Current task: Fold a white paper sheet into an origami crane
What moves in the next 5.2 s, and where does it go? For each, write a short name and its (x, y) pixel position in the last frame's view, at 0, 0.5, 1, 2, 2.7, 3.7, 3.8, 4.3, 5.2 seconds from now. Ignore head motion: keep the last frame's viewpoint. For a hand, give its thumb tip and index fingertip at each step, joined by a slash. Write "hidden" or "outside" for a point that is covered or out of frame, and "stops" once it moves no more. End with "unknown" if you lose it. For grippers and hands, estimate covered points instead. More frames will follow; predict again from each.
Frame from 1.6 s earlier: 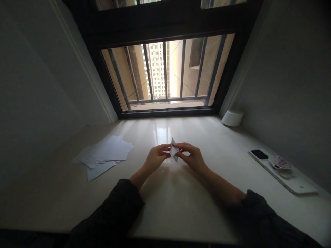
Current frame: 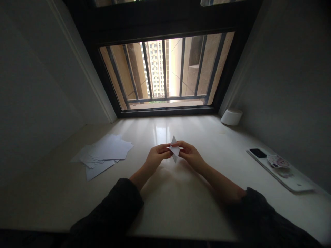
left hand: (174, 153)/(173, 145) (173, 152)/(174, 146) (171, 151)/(169, 139) (170, 150)/(170, 146) (169, 151)/(170, 147) (173, 152)/(173, 146) (173, 152)/(173, 147) (174, 152)/(174, 150) (171, 149)/(171, 151)
right hand: (175, 152)/(173, 147) (174, 153)/(169, 147) (176, 150)/(173, 146) (175, 152)/(174, 148) (175, 152)/(174, 148) (176, 147)/(176, 144) (176, 147)/(176, 144) (175, 149)/(174, 146) (172, 152)/(171, 154)

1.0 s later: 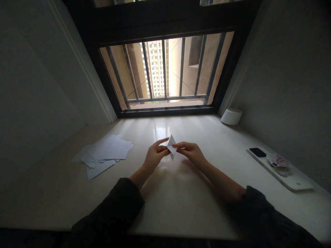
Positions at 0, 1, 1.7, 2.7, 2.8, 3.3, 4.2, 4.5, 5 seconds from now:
left hand: (171, 150)/(169, 139) (170, 149)/(171, 146) (170, 150)/(171, 147) (174, 152)/(173, 146) (174, 151)/(173, 146) (174, 152)/(174, 150) (171, 149)/(171, 150) (170, 146)/(171, 151) (173, 149)/(174, 151)
right hand: (177, 149)/(174, 146) (175, 151)/(175, 148) (175, 151)/(174, 147) (177, 147)/(176, 144) (176, 147)/(176, 144) (175, 148)/(174, 145) (173, 151)/(171, 153) (172, 152)/(172, 157) (172, 154)/(171, 159)

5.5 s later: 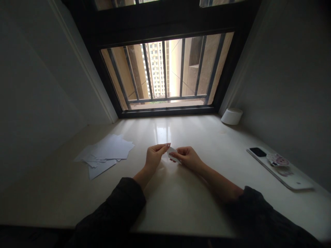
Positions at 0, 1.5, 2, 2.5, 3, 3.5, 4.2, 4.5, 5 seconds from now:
folded white origami paper: (172, 152) (168, 150) (167, 150) (168, 147) (173, 148) (174, 146) stops
left hand: (170, 146)/(170, 145) (165, 142)/(168, 144) (163, 141)/(167, 143) (167, 145)/(169, 150) (172, 151)/(171, 145) stops
right hand: (171, 153)/(170, 158) (171, 156)/(168, 155) (171, 155)/(167, 153) (172, 154)/(175, 153) (177, 150)/(175, 148) (176, 150)/(173, 144) stops

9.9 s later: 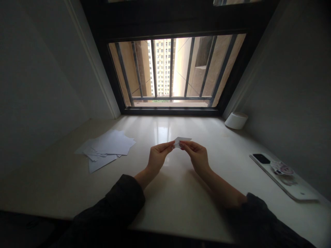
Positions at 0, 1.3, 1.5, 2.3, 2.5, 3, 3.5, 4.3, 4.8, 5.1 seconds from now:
folded white origami paper: (179, 141) (175, 144) (175, 144) (179, 143) (177, 143) (179, 144) (178, 151) (173, 146) stops
left hand: (175, 147)/(175, 141) (177, 147)/(172, 139) (177, 147)/(173, 141) (177, 149)/(177, 142) (176, 148)/(175, 141) (174, 152)/(177, 142) (178, 150)/(178, 150) (175, 147)/(174, 152) (178, 152)/(175, 141) (175, 149)/(176, 143)

